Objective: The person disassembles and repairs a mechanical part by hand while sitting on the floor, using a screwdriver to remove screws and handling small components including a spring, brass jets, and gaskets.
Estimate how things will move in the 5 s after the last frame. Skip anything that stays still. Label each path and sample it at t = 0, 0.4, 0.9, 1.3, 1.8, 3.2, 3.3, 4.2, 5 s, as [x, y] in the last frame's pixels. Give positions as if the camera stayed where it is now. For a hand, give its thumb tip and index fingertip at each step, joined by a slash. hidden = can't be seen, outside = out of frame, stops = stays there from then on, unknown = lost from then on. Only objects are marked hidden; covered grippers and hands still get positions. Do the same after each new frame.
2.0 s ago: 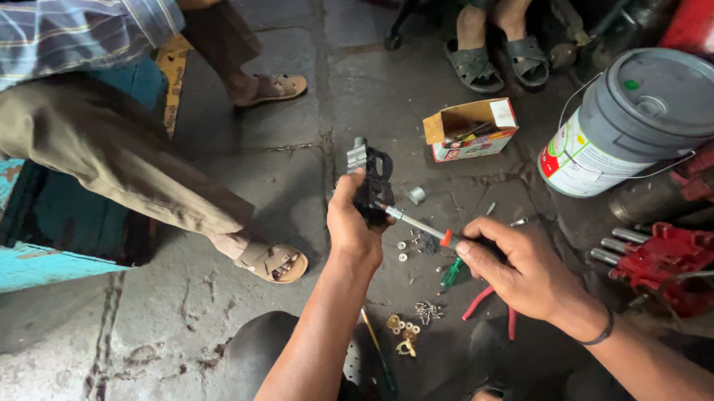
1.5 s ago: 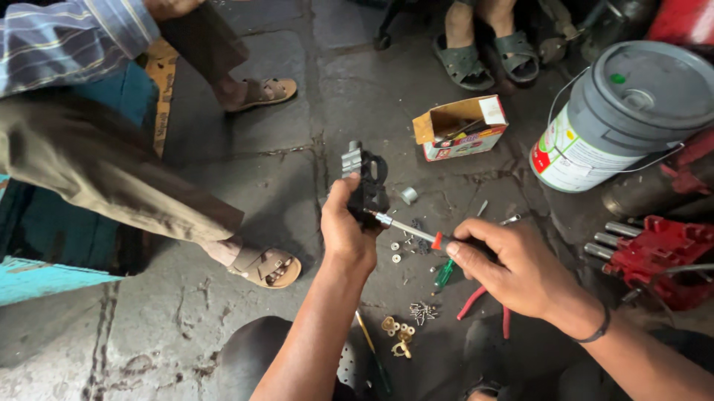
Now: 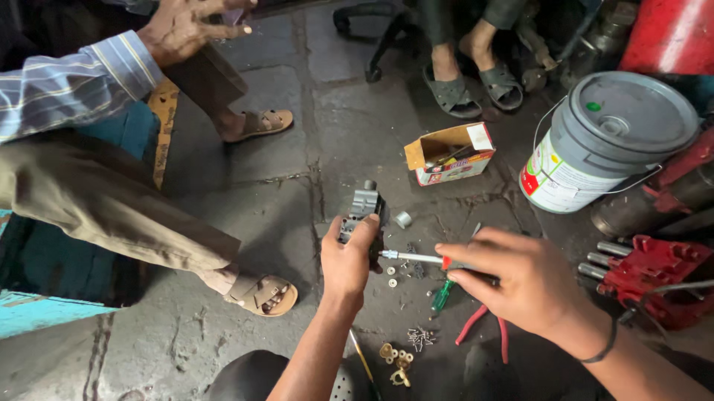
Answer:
black and grey metal valve body: [363, 218] [360, 210] [357, 209] [348, 205] [347, 204] [348, 206] stops
red and black socket screwdriver: [453, 263] [452, 272] [451, 259] [443, 253] [444, 251] [447, 244] [446, 247] [448, 243] [446, 237]
left hand: [372, 216]/[372, 221] [369, 218]/[364, 205] [364, 212]/[363, 202] [356, 209]/[354, 200] [353, 208]/[350, 198] [353, 208]/[352, 200] [355, 208]/[353, 201] [356, 209]/[355, 203] [351, 206]/[356, 208]
right hand: [455, 276]/[443, 248] [465, 274]/[461, 271] [489, 234]/[474, 244] [464, 274]/[461, 247] [473, 257]/[466, 242] [486, 246]/[470, 230] [491, 245]/[473, 238] [497, 222]/[476, 229] [475, 233]/[468, 217]

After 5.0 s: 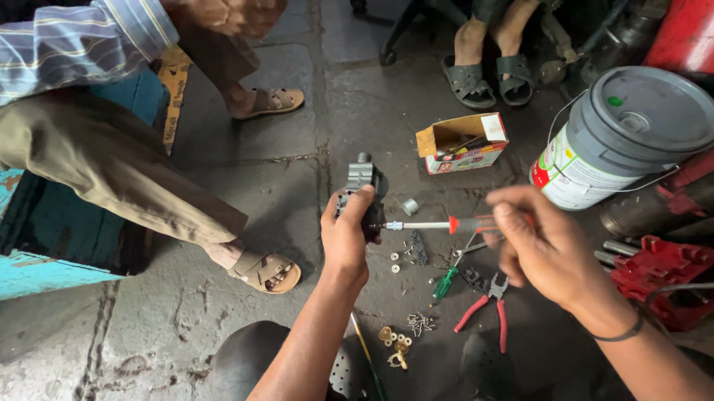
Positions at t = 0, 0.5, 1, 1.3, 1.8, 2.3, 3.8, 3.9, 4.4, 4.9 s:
black and grey metal valve body: [361, 194] [362, 197] [363, 200] [373, 203] [398, 205] [411, 209] [402, 202] [402, 202] [407, 206] [422, 224]
red and black socket screwdriver: [460, 225] [460, 230] [456, 230] [460, 216] [470, 239] [457, 253] [474, 326] [471, 319] [471, 325] [471, 325]
left hand: [365, 189]/[370, 192] [364, 191]/[368, 196] [362, 191]/[368, 200] [365, 191]/[374, 201] [407, 207]/[404, 205] [424, 214]/[414, 205] [389, 185]/[405, 195] [377, 180]/[409, 192] [393, 191]/[414, 197] [407, 209]/[424, 215]
right hand: [490, 222]/[484, 206] [491, 231]/[488, 221] [505, 228]/[498, 222] [514, 224]/[509, 195] [439, 249]/[447, 264] [428, 253]/[436, 244] [458, 328]/[458, 320] [460, 329]/[462, 323] [438, 322]/[443, 314] [428, 265]/[441, 215]

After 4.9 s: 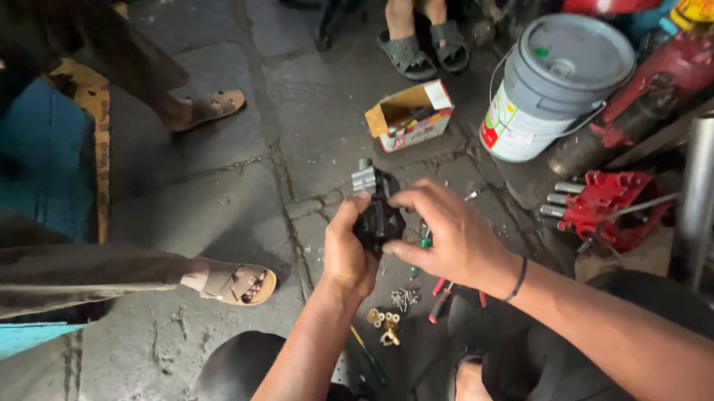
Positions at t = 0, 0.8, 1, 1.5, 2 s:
black and grey metal valve body: [376, 207] [393, 204] [392, 199] [351, 193] [337, 177]
left hand: [360, 195]/[378, 198] [376, 195]/[404, 207] [379, 186]/[395, 195] [327, 183]/[359, 183] [293, 177]/[354, 158]
right hand: [388, 248]/[392, 196] [402, 239]/[409, 197] [402, 234]/[406, 189] [438, 186]/[441, 187] [445, 273]/[461, 268]

